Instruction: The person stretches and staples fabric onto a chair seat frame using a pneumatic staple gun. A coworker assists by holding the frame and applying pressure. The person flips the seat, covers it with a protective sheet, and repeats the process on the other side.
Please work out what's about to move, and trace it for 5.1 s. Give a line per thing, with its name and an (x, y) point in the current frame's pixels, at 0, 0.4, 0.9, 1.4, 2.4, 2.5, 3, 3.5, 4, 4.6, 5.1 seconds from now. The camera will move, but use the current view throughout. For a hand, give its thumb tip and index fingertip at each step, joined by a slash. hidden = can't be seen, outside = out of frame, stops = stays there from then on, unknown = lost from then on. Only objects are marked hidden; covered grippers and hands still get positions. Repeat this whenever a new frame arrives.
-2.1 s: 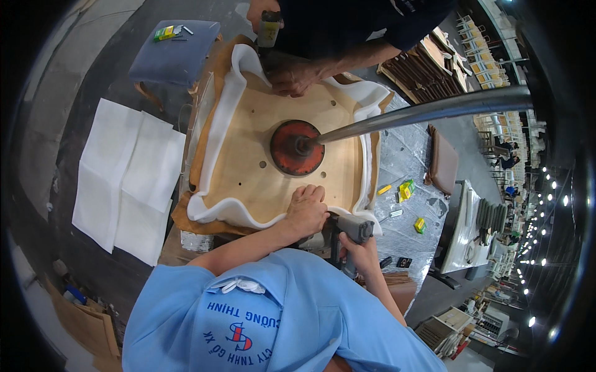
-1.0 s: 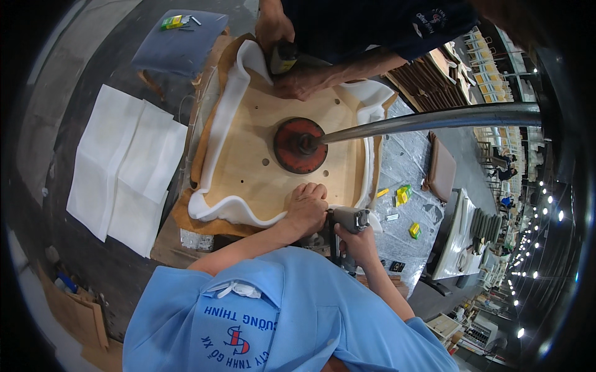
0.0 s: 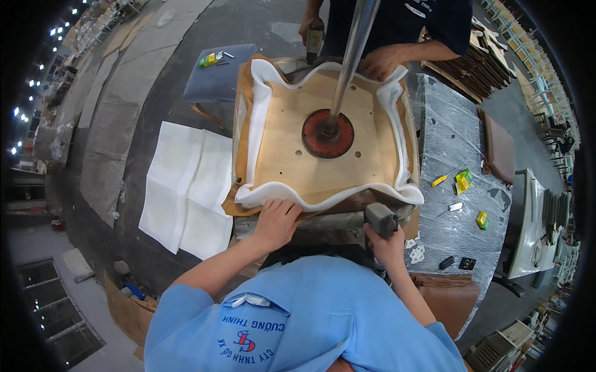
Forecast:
grey pneumatic staple gun: (380, 220) (382, 215) (386, 212) (389, 215) (331, 214) (332, 214) (342, 228) (394, 219) (388, 196) (386, 198) (381, 197)
left hand: (297, 223)/(299, 210) (301, 213)/(296, 205) (309, 218)/(300, 212) (307, 210)/(302, 206) (314, 199)/(308, 201) (315, 199)/(308, 201) (320, 188)/(316, 186) (366, 205)/(358, 189) (365, 199)/(363, 194) (364, 203)/(362, 197) (360, 203)/(357, 198)
right hand: (366, 227)/(376, 210) (368, 221)/(376, 214) (372, 219)/(381, 208) (375, 221)/(383, 215) (315, 216)/(321, 224) (315, 218)/(322, 224) (325, 228)/(333, 226) (379, 219)/(383, 218) (376, 205)/(381, 201) (374, 207)/(380, 201) (369, 207)/(379, 197)

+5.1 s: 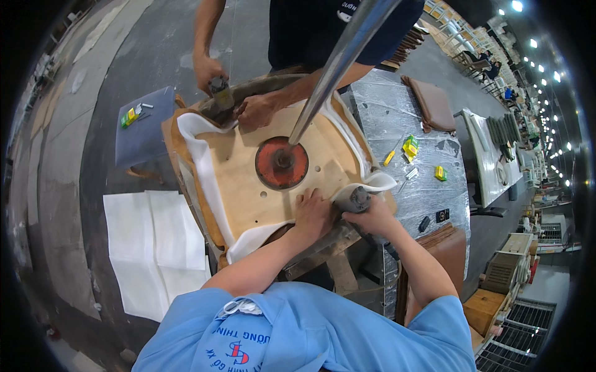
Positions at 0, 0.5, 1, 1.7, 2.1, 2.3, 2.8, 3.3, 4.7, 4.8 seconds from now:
grey pneumatic staple gun: (351, 201) (353, 208) (353, 211) (348, 218) (344, 216) (351, 219) (348, 217) (347, 218) (340, 228) (340, 230)
left hand: (333, 213)/(327, 209) (331, 215)/(326, 213) (329, 221)/(322, 217) (324, 224)/(317, 218) (318, 218)/(313, 215) (304, 227)/(301, 221) (315, 228)/(305, 220) (318, 220)/(311, 219) (311, 231)/(305, 224) (310, 230)/(304, 224)
right hand: (344, 215)/(348, 201) (345, 223)/(347, 211) (343, 225)/(348, 219) (338, 232)/(343, 227) (334, 229)/(339, 225) (339, 227)/(340, 225) (336, 228)/(339, 222) (334, 230)/(338, 227) (325, 236)/(331, 233) (324, 237)/(331, 233)

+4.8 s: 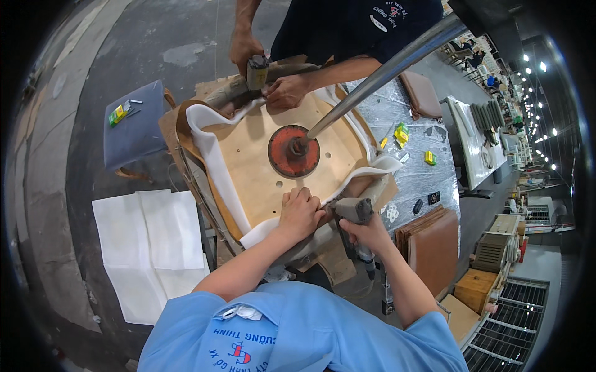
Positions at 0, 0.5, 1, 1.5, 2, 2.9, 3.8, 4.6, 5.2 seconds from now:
grey pneumatic staple gun: (353, 211) (344, 206) (344, 211) (343, 212) (338, 213) (330, 219) (349, 226) (335, 207) (335, 202)
left hand: (322, 214)/(316, 209) (320, 206)/(316, 204) (320, 205)/(317, 204) (314, 206)/(314, 206) (310, 194)/(311, 194) (308, 195)/(307, 194) (313, 245)/(311, 229) (344, 311)/(337, 303) (356, 299)/(352, 296)
right hand: (339, 219)/(343, 215) (334, 217)/(339, 215) (332, 222)/(337, 220) (331, 222)/(336, 223) (327, 222)/(333, 221) (317, 229)/(324, 231) (333, 229)/(339, 230) (323, 219)/(331, 211) (324, 217)/(329, 205)

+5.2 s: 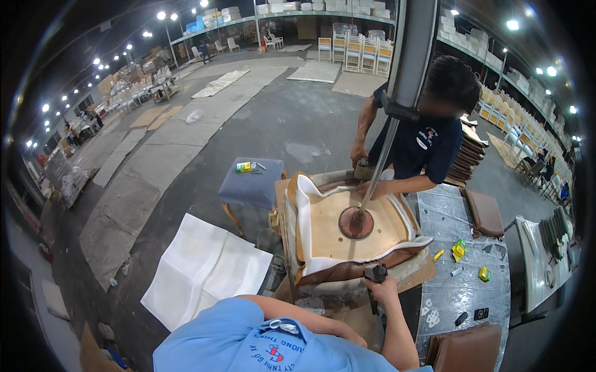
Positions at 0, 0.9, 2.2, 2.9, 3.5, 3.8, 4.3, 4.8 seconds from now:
grey pneumatic staple gun: (375, 274) (374, 274) (376, 281) (386, 288) (384, 286) (390, 283) (420, 290) (389, 304)
left hand: (362, 364)/(359, 366) (361, 357)/(356, 354) (298, 251)/(297, 254) (317, 269)/(321, 262) (317, 269)/(321, 262) (322, 280)/(327, 272) (317, 279)/(326, 266) (327, 287)/(323, 280)
right hand: (363, 282)/(371, 278) (363, 283)/(371, 274) (364, 288)/(373, 281) (372, 292)/(382, 290) (370, 289)/(381, 288) (378, 287)/(391, 277) (405, 293)/(415, 287) (377, 306)/(393, 297)

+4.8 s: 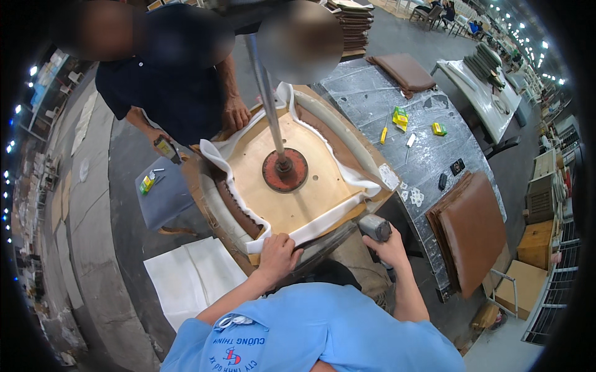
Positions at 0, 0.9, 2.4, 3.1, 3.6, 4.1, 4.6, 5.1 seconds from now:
grey pneumatic staple gun: (373, 228) (377, 217) (371, 224) (372, 222) (375, 217) (377, 214) (379, 213) (368, 195)
left hand: (301, 251)/(293, 247) (349, 218)/(340, 212) (290, 257)/(284, 256) (343, 221)/(334, 218) (351, 215)/(345, 211) (351, 210)/(344, 207) stops
right hand: (363, 238)/(371, 217) (367, 228)/(370, 207) (361, 234)/(365, 212) (364, 230)/(368, 207) (366, 227)/(370, 205) (368, 224)/(372, 204) (370, 224)/(373, 208) (361, 208)/(364, 202)

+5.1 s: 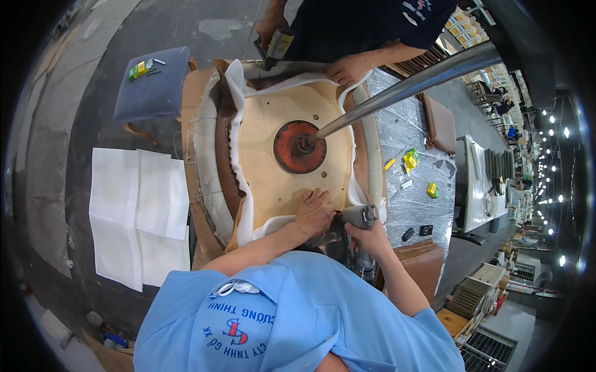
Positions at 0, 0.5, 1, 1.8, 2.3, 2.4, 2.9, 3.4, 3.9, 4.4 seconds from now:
grey pneumatic staple gun: (358, 219) (357, 220) (356, 216) (350, 230) (349, 228) (347, 229) (349, 231) (341, 236) (318, 229) (314, 224)
left hand: (333, 216)/(328, 214) (330, 216)/(325, 214) (330, 216)/(327, 212) (289, 232)/(280, 221) (283, 225)/(274, 218) (283, 228)/(274, 218) (288, 230)/(281, 223) (290, 223)/(282, 223) stops
right hand: (346, 227)/(350, 222) (345, 225)/(347, 225) (342, 224)/(345, 224) (335, 235)/(341, 231) (334, 235)/(340, 233) (333, 235)/(339, 232) (335, 236)/(341, 232) (325, 241)/(331, 239) (301, 236)/(305, 235) (297, 229)/(302, 230)

